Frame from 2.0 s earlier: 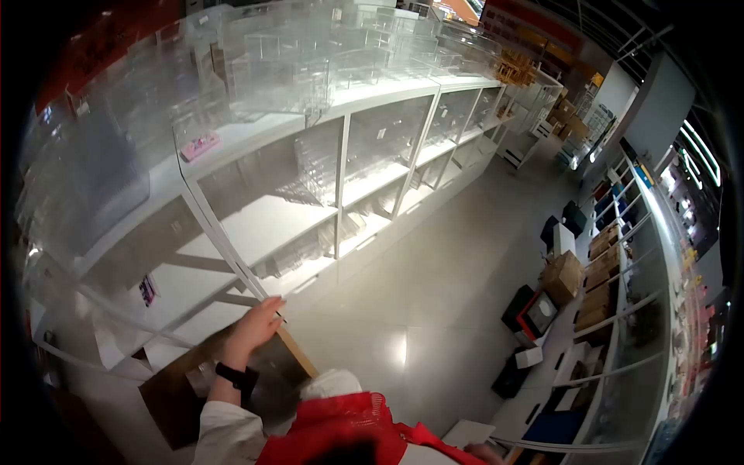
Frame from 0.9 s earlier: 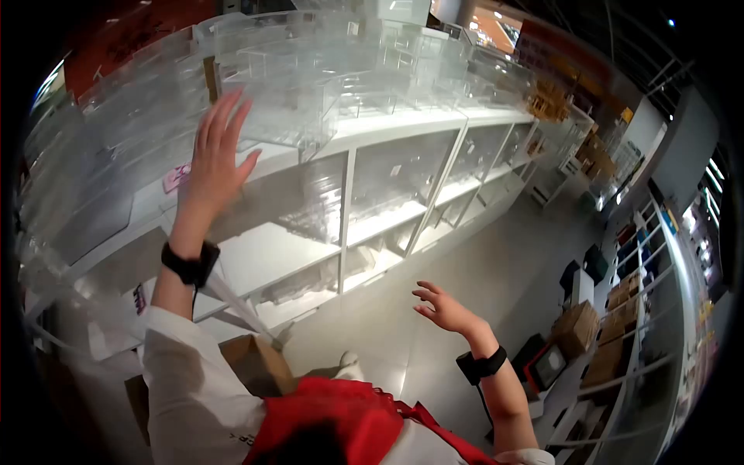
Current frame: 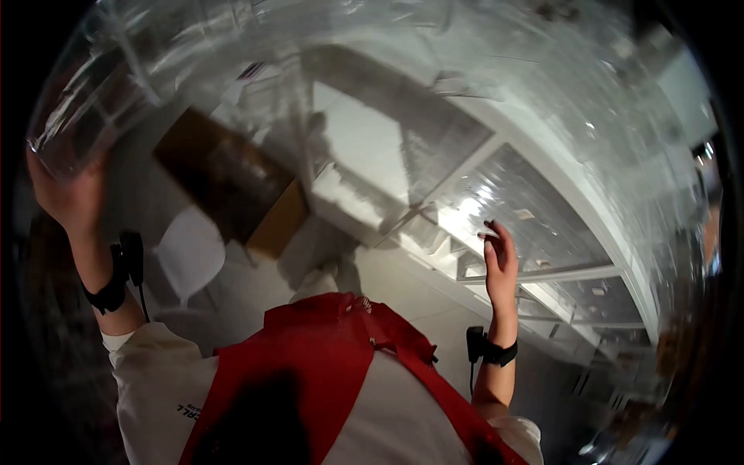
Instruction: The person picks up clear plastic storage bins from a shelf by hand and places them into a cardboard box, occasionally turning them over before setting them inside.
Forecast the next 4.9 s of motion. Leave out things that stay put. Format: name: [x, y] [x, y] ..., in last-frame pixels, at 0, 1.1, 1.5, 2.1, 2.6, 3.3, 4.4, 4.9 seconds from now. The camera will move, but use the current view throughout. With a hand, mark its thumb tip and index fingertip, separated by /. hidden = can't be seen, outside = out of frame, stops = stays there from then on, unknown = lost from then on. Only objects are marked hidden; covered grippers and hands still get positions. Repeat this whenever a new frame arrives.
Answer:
small clear plastic bin: [81, 116] [224, 191] [218, 164] [214, 181] [218, 186] [221, 185] [222, 196] [223, 196]
left hand: [92, 139]/[66, 104] [177, 194]/[172, 178] [191, 194]/[182, 200] [183, 194]/[179, 193] [185, 194]/[180, 194] [185, 195]/[180, 196] [186, 196]/[180, 198] [184, 192]/[179, 192]
right hand: [484, 247]/[492, 224] [228, 194]/[238, 184] [215, 173]/[222, 162] [213, 188]/[216, 177] [218, 196]/[222, 184] [220, 191]/[225, 180] [230, 195]/[231, 187] [224, 200]/[226, 201]

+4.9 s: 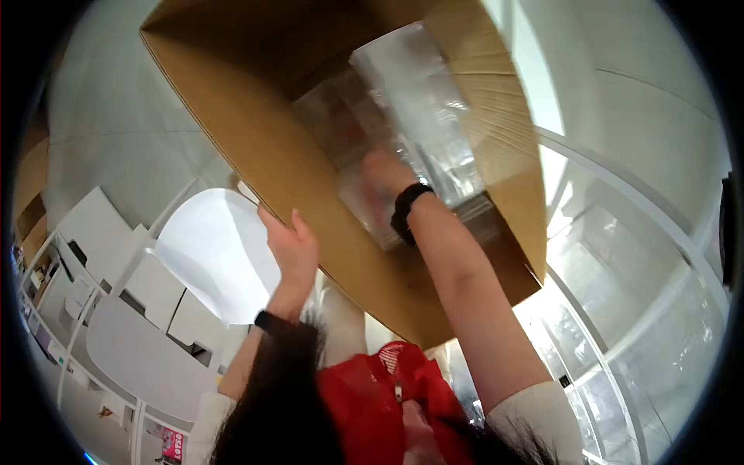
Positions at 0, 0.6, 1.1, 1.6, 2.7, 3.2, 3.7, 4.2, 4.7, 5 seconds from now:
clear organizer bin with dividers: hidden hidden [642, 443] [642, 443] [583, 457] [530, 452] [474, 425] [371, 195] [408, 179] [446, 187]
left hand: [293, 212]/[268, 195] [337, 266]/[307, 222] [471, 437]/[486, 427] outside outside outside outside [340, 141]/[318, 135] [407, 145]/[375, 157] [463, 193]/[422, 185]
right hand: [369, 170]/[368, 166] [522, 370]/[522, 350] [498, 413]/[494, 410] outside outside outside outside/[537, 450] [395, 242]/[448, 160] [425, 187]/[471, 146] [478, 188]/[488, 173]

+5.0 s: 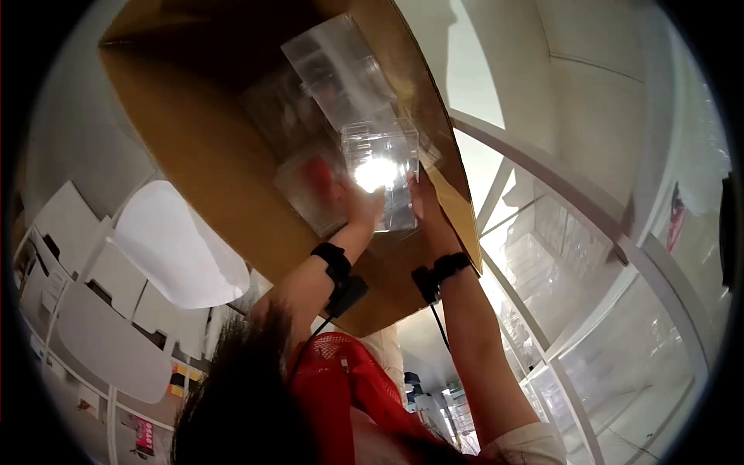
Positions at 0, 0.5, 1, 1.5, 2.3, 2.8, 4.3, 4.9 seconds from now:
clear organizer bin with dividers: [380, 174] [377, 150] [386, 143] [388, 153] [384, 141] [384, 141] hidden hidden
left hand: [382, 179]/[343, 172] [376, 170]/[359, 155] [378, 178]/[356, 155] [374, 175]/[384, 150] [285, 238]/[292, 194] [344, 429]/[351, 416] [550, 450]/[560, 441] [493, 464]/[502, 458]
right hand: [400, 174]/[415, 159] [404, 147]/[411, 131] [379, 184]/[398, 156] [435, 189]/[464, 164] [458, 323]/[482, 302] [430, 390]/[434, 385] unknown

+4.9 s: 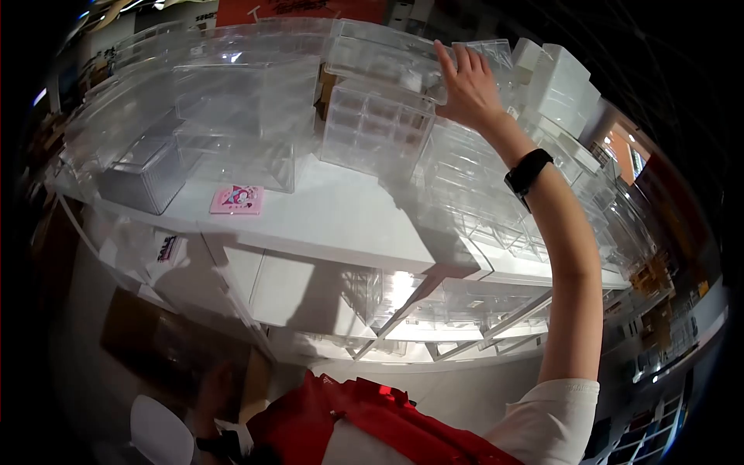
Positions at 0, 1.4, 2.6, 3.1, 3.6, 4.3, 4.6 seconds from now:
clear rectangular drawer bin: [384, 58] [356, 313] [156, 393] [152, 378] [129, 367] [102, 339] [110, 328]
left hand: [230, 374]/[230, 363] [280, 364]/[294, 332] [110, 383]/[126, 383] [125, 384]/[122, 372] [103, 364]/[107, 363] [90, 329]/[99, 342] [99, 317]/[107, 331]
right hand: [444, 100]/[437, 43] [435, 335]/[436, 350] [178, 376]/[179, 390] [168, 362]/[167, 378] [138, 360]/[146, 378] [104, 331]/[107, 347] [112, 323]/[112, 337]

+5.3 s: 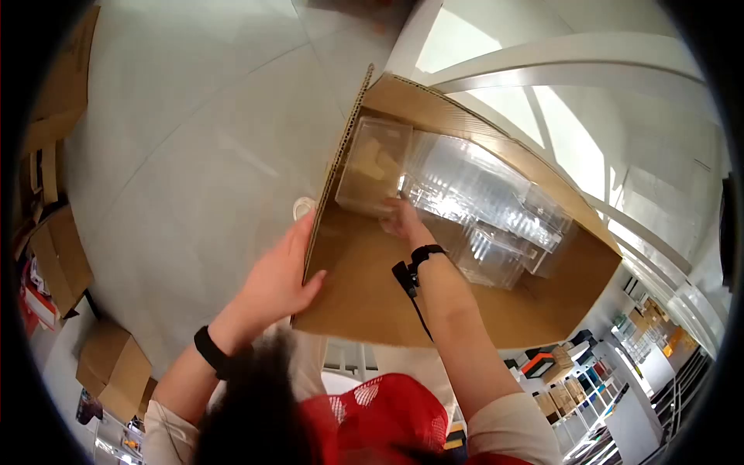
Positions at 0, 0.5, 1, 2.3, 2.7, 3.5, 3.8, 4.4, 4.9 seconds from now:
clear rectangular drawer bin: [374, 166] [365, 160] [372, 194] [364, 205] [362, 201] [363, 197] [374, 224] [440, 239] [443, 232]
left hand: [312, 272]/[309, 213] [300, 270]/[310, 212] [306, 266]/[309, 218] [306, 266]/[310, 219] [308, 264]/[312, 219] [306, 264]/[307, 216] [314, 264]/[315, 217] [411, 248]/[391, 230] [418, 246]/[405, 232]
right hand: [385, 198]/[392, 192] [372, 199]/[375, 191] [400, 224]/[404, 195] [387, 207]/[384, 180] [371, 224]/[369, 188] [371, 223]/[371, 181] [378, 241]/[390, 222] [450, 267]/[452, 223] [446, 265]/[451, 229]

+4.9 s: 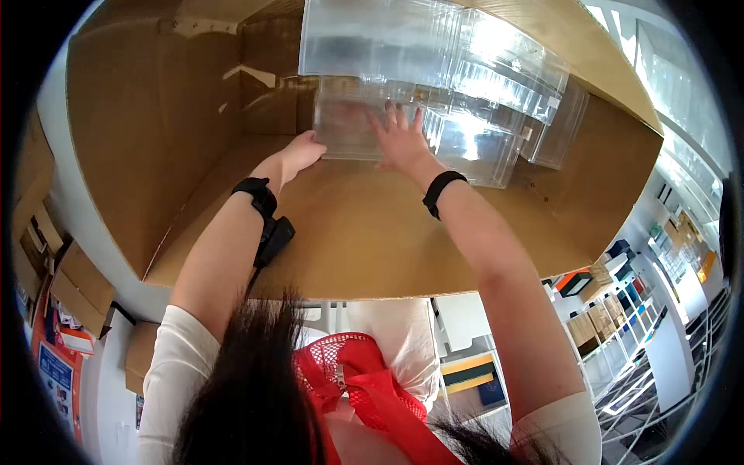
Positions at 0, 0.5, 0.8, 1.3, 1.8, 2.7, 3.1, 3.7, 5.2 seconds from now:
left hand: [324, 148]/[313, 135] [322, 143]/[315, 128] [284, 164]/[287, 137] [127, 395]/[116, 367] outside unknown
right hand: [384, 164]/[373, 113] [395, 138]/[399, 102] [442, 202]/[454, 152] [493, 412]/[517, 390] [426, 402]/[429, 382] [624, 401]/[631, 385] unknown

